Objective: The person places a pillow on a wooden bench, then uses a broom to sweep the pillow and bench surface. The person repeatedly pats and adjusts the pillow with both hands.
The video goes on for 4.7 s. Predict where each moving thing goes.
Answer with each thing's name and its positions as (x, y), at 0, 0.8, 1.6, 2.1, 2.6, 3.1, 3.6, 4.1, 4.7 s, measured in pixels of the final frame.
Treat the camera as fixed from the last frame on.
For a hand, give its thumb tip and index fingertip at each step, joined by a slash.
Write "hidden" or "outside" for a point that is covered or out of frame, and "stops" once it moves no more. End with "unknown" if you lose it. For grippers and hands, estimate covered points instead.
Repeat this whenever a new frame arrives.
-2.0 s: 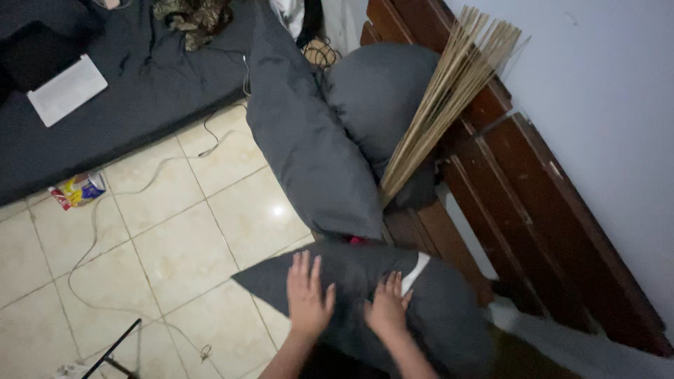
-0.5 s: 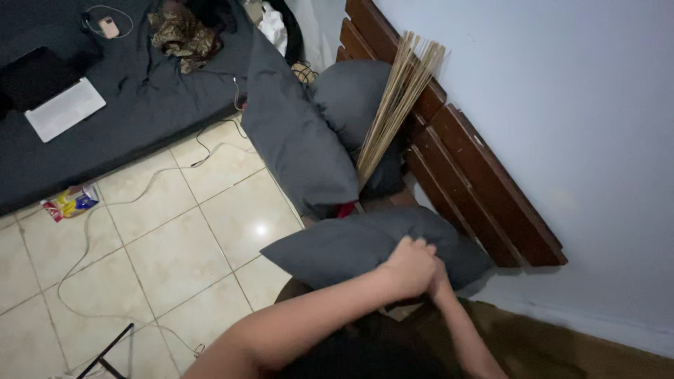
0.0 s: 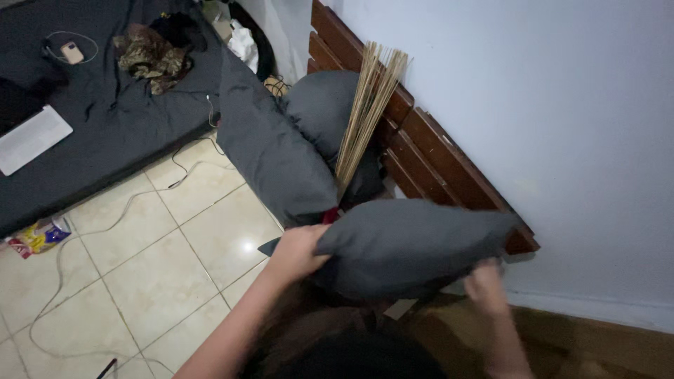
dark gray pillow: (395, 247) (375, 248) (369, 234) (372, 238) (362, 233) (387, 247) (393, 246) (399, 242) (379, 219)
left hand: (331, 254)/(336, 230) (366, 280)/(374, 244) (367, 264)/(379, 232) (338, 265)/(351, 234) (347, 268)/(350, 233) (374, 252)/(366, 226) (415, 265)/(407, 228) (367, 253)/(334, 215) (304, 199)/(276, 196)
right hand: (463, 266)/(460, 240) (424, 239)/(436, 214) (379, 265)/(385, 239) (376, 253)/(382, 231) (403, 207)/(421, 181) (405, 259)/(409, 241) (376, 248)/(376, 223) (432, 238)/(446, 211) (451, 192)/(463, 187)

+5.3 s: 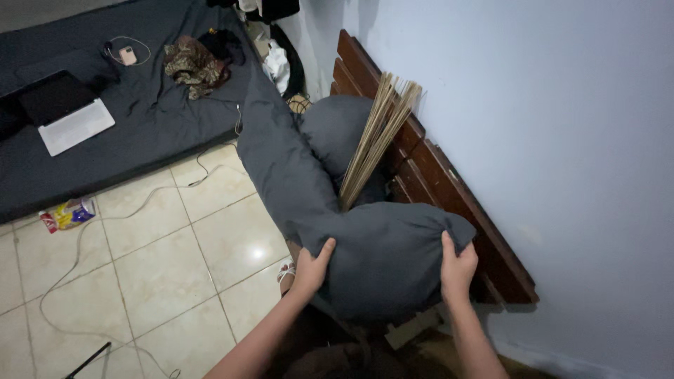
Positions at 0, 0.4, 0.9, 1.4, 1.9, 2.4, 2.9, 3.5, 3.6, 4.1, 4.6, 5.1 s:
dark gray pillow: (384, 258) (442, 244) (437, 248) (431, 242) (423, 242) (429, 244) (430, 249) (424, 236) (417, 247) (429, 242) (417, 261) (432, 252)
left hand: (333, 238)/(327, 238) (406, 187)/(390, 172) (438, 229)/(441, 195) (438, 229)/(448, 204) (439, 230)/(464, 204) (427, 247)/(452, 227) (419, 229)/(437, 207) (425, 238)/(450, 212) (386, 255)/(409, 236) (433, 242)/(442, 216) (394, 274)/(408, 248) (441, 247)/(449, 208)
right hand: (447, 233)/(450, 229) (519, 261)/(511, 278) (420, 254)/(438, 232) (421, 251)/(434, 238) (401, 252)/(426, 232) (412, 258)/(424, 242) (415, 251)/(437, 231) (439, 237)/(459, 228) (471, 241)/(496, 228) (437, 253)/(449, 229) (425, 269)/(431, 252) (430, 253)/(449, 238)

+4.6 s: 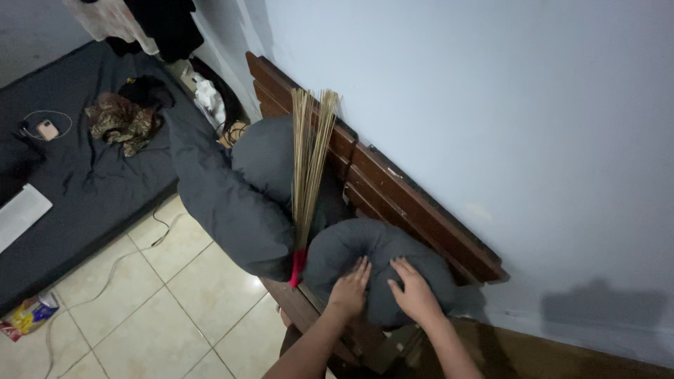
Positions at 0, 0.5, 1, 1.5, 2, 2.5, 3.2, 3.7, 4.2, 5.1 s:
dark gray pillow: (381, 272) (386, 267) (380, 264) (379, 282) (384, 279) (390, 283) (377, 277) (361, 266) (378, 277) (384, 282)
left hand: (363, 289)/(370, 259) (388, 266)/(383, 226) (360, 269)/(363, 244) (409, 263)/(408, 230) (382, 270)/(383, 245) (395, 267)/(395, 237) (388, 235)/(369, 190) (341, 285)/(346, 257) (370, 233)/(352, 188) (373, 245)/(341, 194)
right hand: (388, 280)/(391, 259) (388, 263)/(404, 241) (424, 259)/(473, 236) (384, 300)/(397, 273) (403, 274)/(409, 248) (397, 292)/(409, 263) (387, 303)/(387, 279) (370, 281)/(381, 248) (382, 298)/(386, 273) (366, 295)/(389, 270)

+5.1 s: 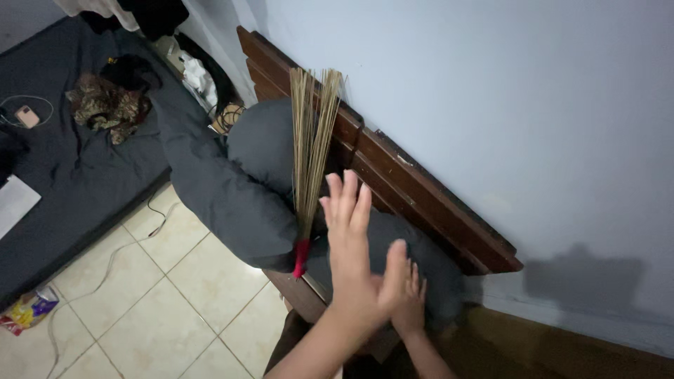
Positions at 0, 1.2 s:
left hand: (396, 245)/(361, 192) (414, 229)/(403, 187)
right hand: (377, 287)/(400, 261) (387, 272)/(403, 249)

